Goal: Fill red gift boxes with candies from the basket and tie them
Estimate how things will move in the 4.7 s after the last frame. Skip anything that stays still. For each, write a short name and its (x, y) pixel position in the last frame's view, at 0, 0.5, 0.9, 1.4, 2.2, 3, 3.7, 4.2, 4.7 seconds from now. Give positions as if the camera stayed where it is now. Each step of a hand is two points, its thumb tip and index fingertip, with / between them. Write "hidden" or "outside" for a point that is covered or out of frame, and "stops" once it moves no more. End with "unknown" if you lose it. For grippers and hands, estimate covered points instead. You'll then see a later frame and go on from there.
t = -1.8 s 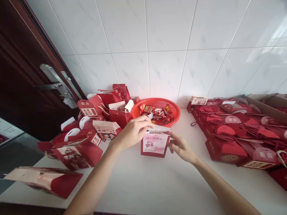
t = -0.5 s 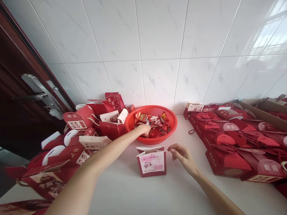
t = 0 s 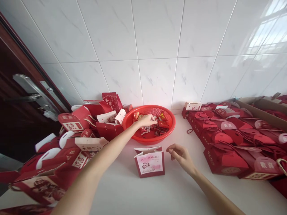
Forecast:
left hand: (158, 125)/(156, 124) (160, 137)/(168, 133) (154, 122)/(159, 122) (147, 120)/(153, 118) (157, 119)/(158, 114) (159, 126)/(160, 119) (161, 114)/(163, 112) (155, 112)/(157, 108) (146, 123)/(145, 121)
right hand: (168, 149)/(167, 152) (168, 150)/(167, 154) (168, 150)/(168, 154) (169, 142)/(167, 144) (163, 111)/(165, 114) (166, 111)/(167, 113) (162, 112)/(164, 113) (162, 111)/(163, 111) (163, 109)/(165, 112)

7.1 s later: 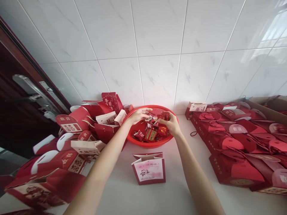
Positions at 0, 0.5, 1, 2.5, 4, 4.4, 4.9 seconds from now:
left hand: (149, 118)/(152, 111) (153, 119)/(156, 111) (161, 117)/(161, 111) (149, 121)/(154, 114) (146, 137)/(150, 130) (144, 127)/(149, 123) (150, 136)/(153, 135)
right hand: (157, 120)/(161, 114) (158, 116)/(160, 114) (160, 114)/(161, 113) stops

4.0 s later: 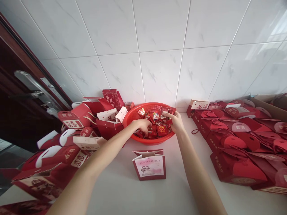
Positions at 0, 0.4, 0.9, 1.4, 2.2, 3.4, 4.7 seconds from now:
red gift box with pink picture label: (150, 166) (150, 166) (150, 166) (150, 166) (152, 165) (158, 162) (161, 163)
handful of wrapped candies: (169, 113) (168, 114) (169, 113) (165, 114) (170, 135) (168, 138) (168, 142)
left hand: (147, 134)/(151, 128) (145, 124)/(150, 121) (151, 133)/(154, 132) (153, 116)/(152, 110) (143, 153)/(148, 151) (153, 164)/(156, 144) (156, 163)/(159, 143)
right hand: (163, 113)/(165, 110) (162, 113)/(165, 110) (162, 113)/(165, 111) (161, 115)/(161, 113) (163, 141)/(163, 133) (157, 141)/(161, 136) (158, 138)/(165, 135)

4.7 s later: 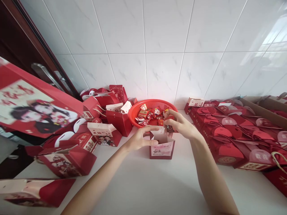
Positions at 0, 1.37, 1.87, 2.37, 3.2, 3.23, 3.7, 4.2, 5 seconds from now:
red gift box with pink picture label: (161, 146) (164, 144) (170, 144) (169, 145) (253, 94) (259, 95) (262, 104) (265, 112) (264, 112)
left hand: (159, 143)/(160, 129) (158, 136)/(157, 123) (164, 130)/(165, 131) (164, 131)/(166, 125) (157, 146)/(158, 146) (157, 148)/(158, 149) (157, 152)/(158, 156) (154, 150)/(158, 153) (124, 114)/(124, 118)
right hand: (162, 121)/(167, 120) (171, 133)/(167, 131) (181, 128)/(178, 127) (178, 130)/(178, 132) (284, 92)/(281, 94) outside unknown

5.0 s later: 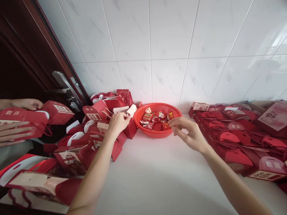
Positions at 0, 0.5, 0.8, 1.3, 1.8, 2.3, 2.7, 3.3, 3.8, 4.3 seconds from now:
red gift box with oval handle slot: (111, 133) (147, 142) (164, 150) (165, 152) stops
handful of wrapped candies: hidden hidden hidden hidden hidden (163, 118) (168, 113) (171, 112) (161, 111) (170, 109)
left hand: (130, 116)/(130, 120) (141, 131)/(140, 134) (154, 134)/(156, 138) (158, 123)/(159, 124) (150, 131)/(154, 130) (160, 123)/(166, 117) (156, 117)/(161, 111) (153, 125)/(155, 121) (159, 113)/(164, 106) (168, 113)/(167, 104)
right hand: (173, 126)/(170, 128) (168, 125)/(166, 122) (169, 132)/(168, 133) (171, 134)/(175, 141) (177, 118)/(176, 122) (166, 112)/(167, 112) (166, 112)/(167, 111) (169, 113)/(171, 109) (163, 113)/(163, 115) (167, 107)/(166, 111)

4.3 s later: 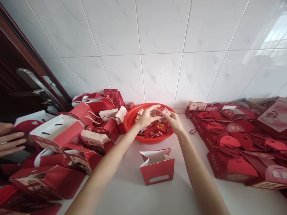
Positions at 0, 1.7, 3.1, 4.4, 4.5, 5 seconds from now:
handful of wrapped candies: (165, 113) (168, 113) (171, 114) stops
left hand: (162, 116)/(161, 106) (157, 119)/(158, 119) (155, 137)/(155, 129) (154, 130)/(159, 130) (153, 130)/(157, 131) (159, 110)/(157, 111)
right hand: (161, 111)/(160, 115) (165, 111)/(165, 111) (165, 112)/(169, 112) stops

